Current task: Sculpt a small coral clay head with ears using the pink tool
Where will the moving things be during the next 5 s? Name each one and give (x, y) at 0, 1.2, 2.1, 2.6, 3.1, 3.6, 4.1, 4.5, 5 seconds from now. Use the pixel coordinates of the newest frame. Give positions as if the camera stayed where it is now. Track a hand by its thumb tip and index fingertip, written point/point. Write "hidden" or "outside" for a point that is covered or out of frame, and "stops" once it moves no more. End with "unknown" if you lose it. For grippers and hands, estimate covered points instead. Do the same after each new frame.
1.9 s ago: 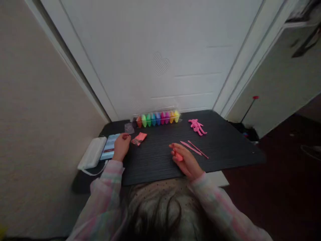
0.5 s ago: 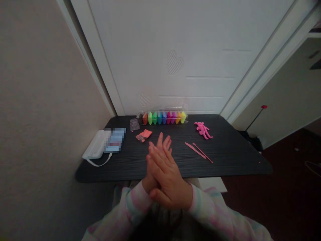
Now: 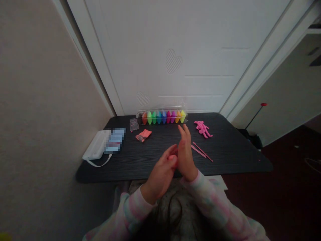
coral clay piece: (172, 158) (154, 159) (164, 150) (170, 153) (168, 163) (169, 160) (173, 150) (172, 150) (170, 149)
left hand: (172, 154)/(176, 145) (151, 141)/(156, 158) (165, 150)/(164, 144) (151, 145)/(153, 144) (144, 147)/(144, 145) (140, 148)/(139, 146) (140, 148)/(140, 146) (136, 149)/(136, 146) (135, 149)/(136, 146)
right hand: (184, 142)/(179, 127) (198, 147)/(196, 144) (166, 155)/(165, 147) (170, 158)/(170, 151) (155, 144)/(154, 139) (161, 136)/(159, 133) (166, 143)/(166, 133) (156, 156)/(154, 145) (159, 151)/(157, 143)

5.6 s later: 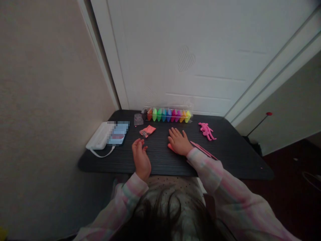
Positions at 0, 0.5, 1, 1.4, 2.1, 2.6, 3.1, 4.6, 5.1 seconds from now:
left hand: (139, 143)/(140, 140) (138, 144)/(140, 140) (138, 144)/(139, 141) (138, 143)/(139, 141) (138, 143)/(139, 141) (136, 143)/(138, 141) (136, 144)/(137, 142) (140, 143)/(139, 141) (165, 154)/(164, 145)
right hand: (166, 141)/(165, 134) (161, 147)/(160, 138) (157, 152)/(155, 142) (159, 149)/(157, 140) (159, 144)/(159, 135) (153, 151)/(150, 142) (154, 151)/(151, 142) (167, 153)/(168, 143) (170, 152)/(167, 146)

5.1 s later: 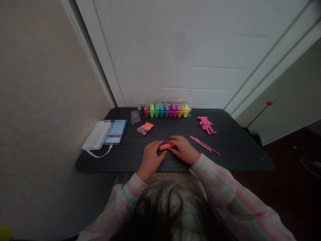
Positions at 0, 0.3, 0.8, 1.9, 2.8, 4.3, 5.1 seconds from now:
pink plastic clay knife: (201, 143) (201, 143) (198, 142) (174, 149) (173, 149) (172, 152) (170, 150)
left hand: (164, 151)/(163, 141) (164, 151)/(165, 146) (164, 153)/(165, 147) (166, 154)/(167, 150) stops
right hand: (169, 149)/(166, 143) (190, 146)/(189, 142) (202, 144)/(201, 145) (178, 154)/(176, 151) (178, 155)/(173, 151) (176, 158)/(172, 153) (174, 158)/(172, 153)

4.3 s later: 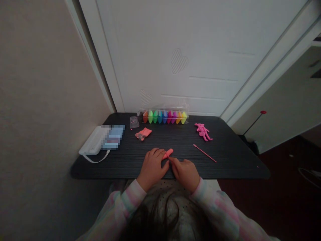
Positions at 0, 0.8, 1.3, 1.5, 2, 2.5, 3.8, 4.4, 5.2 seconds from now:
coral clay piece: (168, 153) (167, 154) (166, 155) (160, 155) (158, 152) (155, 151) (157, 154) stops
pink plastic clay knife: (170, 159) (168, 157) (168, 156) (170, 154) stops
left hand: (168, 162)/(168, 153) (165, 161)/(166, 155) (163, 160)/(165, 156) (161, 159)/(163, 153) (159, 155)/(160, 148) (158, 154)/(156, 148) (159, 155)/(158, 150) stops
right hand: (173, 164)/(169, 160) (171, 164)/(170, 160) (171, 163)/(169, 158) (174, 162)/(170, 155) (177, 158)/(174, 156) stops

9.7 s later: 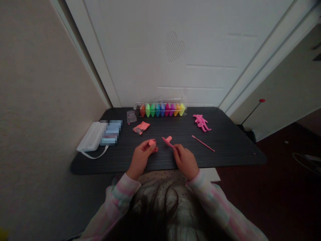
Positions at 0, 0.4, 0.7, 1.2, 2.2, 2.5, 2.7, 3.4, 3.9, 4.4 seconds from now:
coral clay piece: (152, 143) (153, 145) (153, 144) (152, 147) (171, 174) (161, 159) (149, 144) (141, 138) (144, 135) (147, 132)
coral clay piece: (169, 139) (168, 139) (169, 139) (169, 139) (169, 139) (169, 139) (169, 139) (168, 139) (165, 141) (164, 143)
left hand: (155, 145)/(156, 141) (155, 145)/(155, 139) (155, 145)/(155, 139) (157, 147)/(154, 147) (181, 182)/(176, 166) (169, 165)/(165, 155) (148, 142)/(151, 138) (144, 141)/(143, 133) (154, 135)/(155, 129) (163, 142)/(166, 139)

